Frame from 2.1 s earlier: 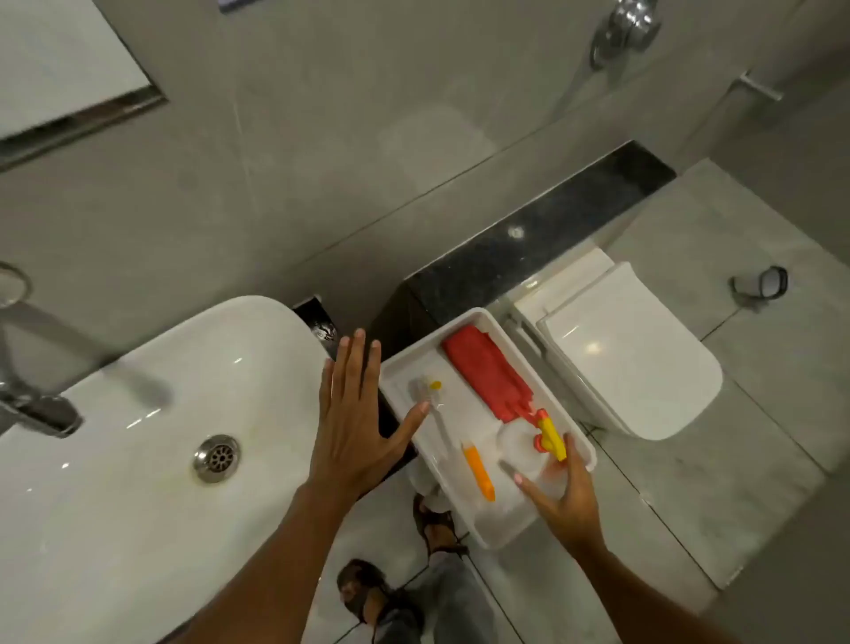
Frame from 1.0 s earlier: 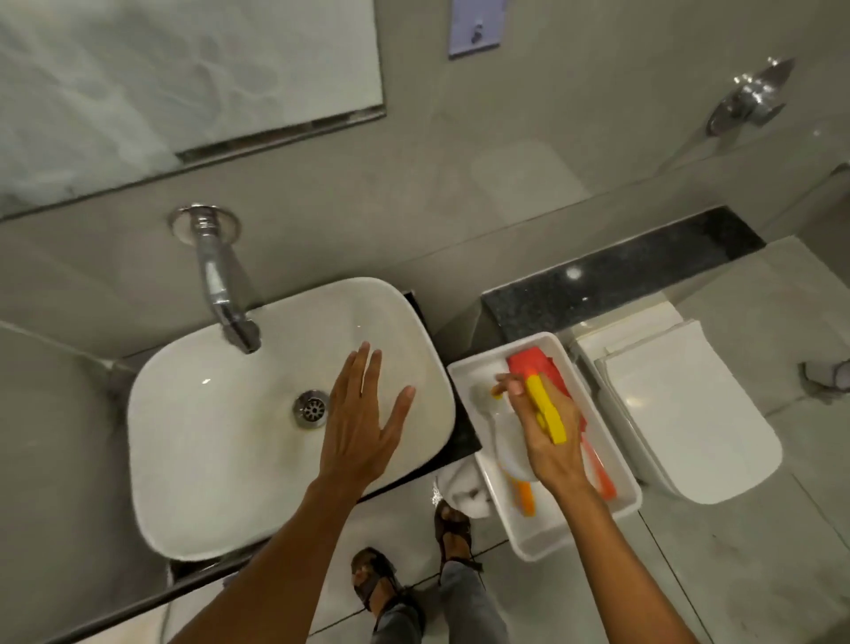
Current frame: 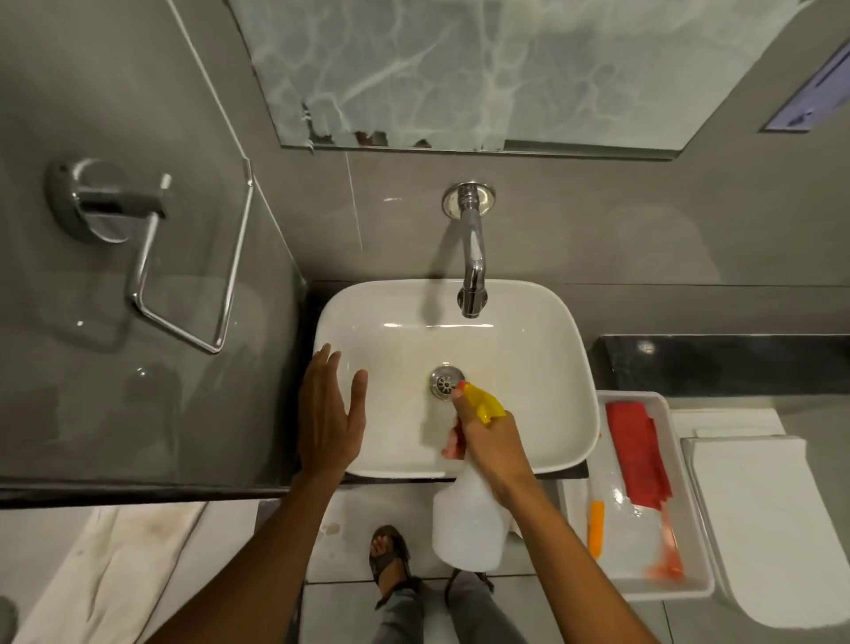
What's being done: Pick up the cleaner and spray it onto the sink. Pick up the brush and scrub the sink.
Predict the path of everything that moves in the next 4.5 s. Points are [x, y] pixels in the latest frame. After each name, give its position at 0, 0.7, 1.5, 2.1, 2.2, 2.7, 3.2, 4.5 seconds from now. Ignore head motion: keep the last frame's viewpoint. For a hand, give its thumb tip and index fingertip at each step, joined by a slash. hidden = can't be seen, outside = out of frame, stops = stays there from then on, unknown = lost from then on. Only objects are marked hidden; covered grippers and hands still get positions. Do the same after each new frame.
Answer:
translucent spray bottle with yellow and red trigger: [469, 505] [524, 570] [463, 458] [519, 561] [490, 579] [429, 490] [561, 501] [660, 531]
left hand: [360, 373]/[339, 351] [359, 373]/[339, 358] [358, 373]/[343, 361] [359, 375]/[344, 361] [359, 375]/[343, 361] [357, 373]/[343, 360] [388, 372]/[365, 358] [629, 413]/[603, 363]
right hand: [456, 390]/[452, 421] [517, 437]/[504, 478] [457, 350]/[450, 364] [514, 433]/[507, 465] [478, 445]/[472, 464] [422, 375]/[414, 389] [602, 399]/[577, 412] [670, 508]/[672, 529]

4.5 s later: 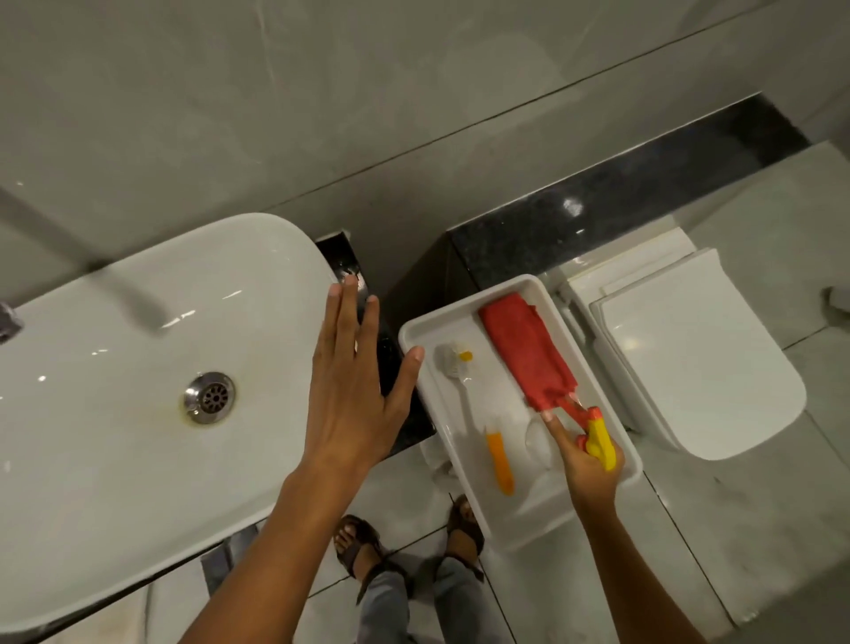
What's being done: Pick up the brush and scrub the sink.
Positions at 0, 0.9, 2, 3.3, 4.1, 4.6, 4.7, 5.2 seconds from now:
white scrub brush with orange handle: [483, 422] [476, 411] [156, 450] [271, 456] [287, 402] [121, 496] [157, 408] [219, 488]
left hand: [417, 348]/[366, 291] [417, 348]/[369, 295] outside outside outside outside outside outside
right hand: [552, 418]/[567, 437] [481, 438]/[497, 423] [147, 508]/[117, 493] [261, 497]/[284, 470] [281, 434]/[314, 412] [103, 519]/[160, 491] [148, 455]/[183, 431] [210, 532]/[240, 507]

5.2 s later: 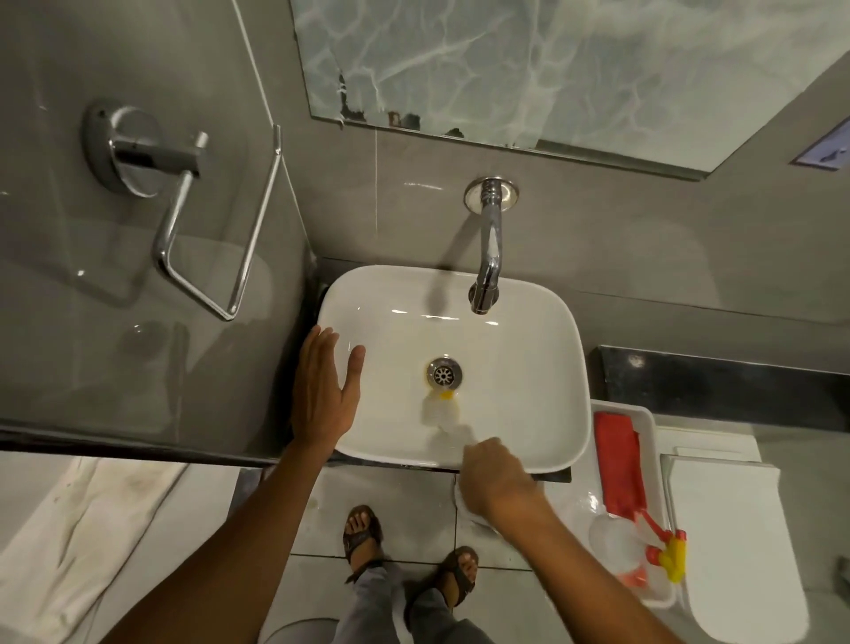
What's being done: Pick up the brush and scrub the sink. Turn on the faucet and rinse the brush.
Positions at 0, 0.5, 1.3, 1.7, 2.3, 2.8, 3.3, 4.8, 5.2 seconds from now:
white scrub brush with orange handle: [462, 438] [465, 337] [382, 380] [532, 401] [382, 420] [486, 419] [500, 430] [504, 428] [495, 404]
left hand: [359, 348]/[336, 334] [360, 349]/[334, 330] [362, 353]/[337, 333] [362, 351]/[338, 331] [368, 357]/[340, 335] [485, 317]/[440, 346] [501, 296]/[479, 310] [494, 299]/[474, 312] [493, 300]/[472, 311]
right hand: [476, 462]/[476, 457] [477, 349]/[490, 355] [392, 404]/[406, 398] [544, 437]/[550, 433] [390, 443]/[401, 442] [481, 423]/[482, 443] [497, 440]/[496, 459] [508, 433]/[519, 465] [502, 413]/[495, 438]

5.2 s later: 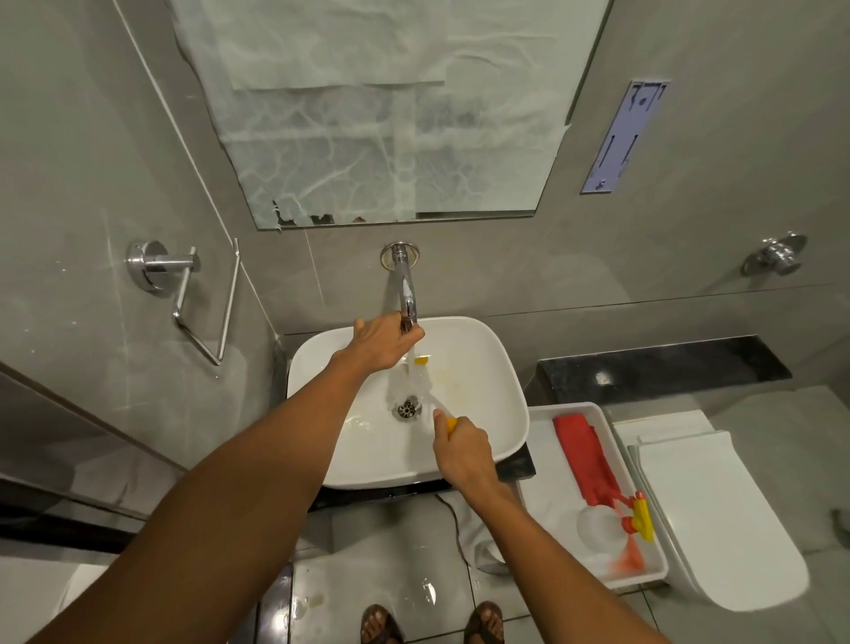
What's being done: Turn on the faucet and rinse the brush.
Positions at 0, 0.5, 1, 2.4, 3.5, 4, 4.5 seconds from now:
white scrub brush with orange handle: [437, 405] [449, 409] [432, 405] [438, 414] [530, 400] [561, 455] [537, 465]
left hand: [415, 326]/[401, 338] [413, 323]/[401, 339] [417, 325]/[404, 339] [419, 328]/[410, 323] [487, 356]/[473, 372] [560, 417]/[525, 374] [551, 414]/[521, 376]
right hand: [442, 408]/[446, 435] [454, 420]/[464, 436] [435, 414]/[452, 429] [437, 419]/[448, 440] [536, 411]/[531, 431] [564, 463]/[561, 480] [549, 478]/[543, 490]

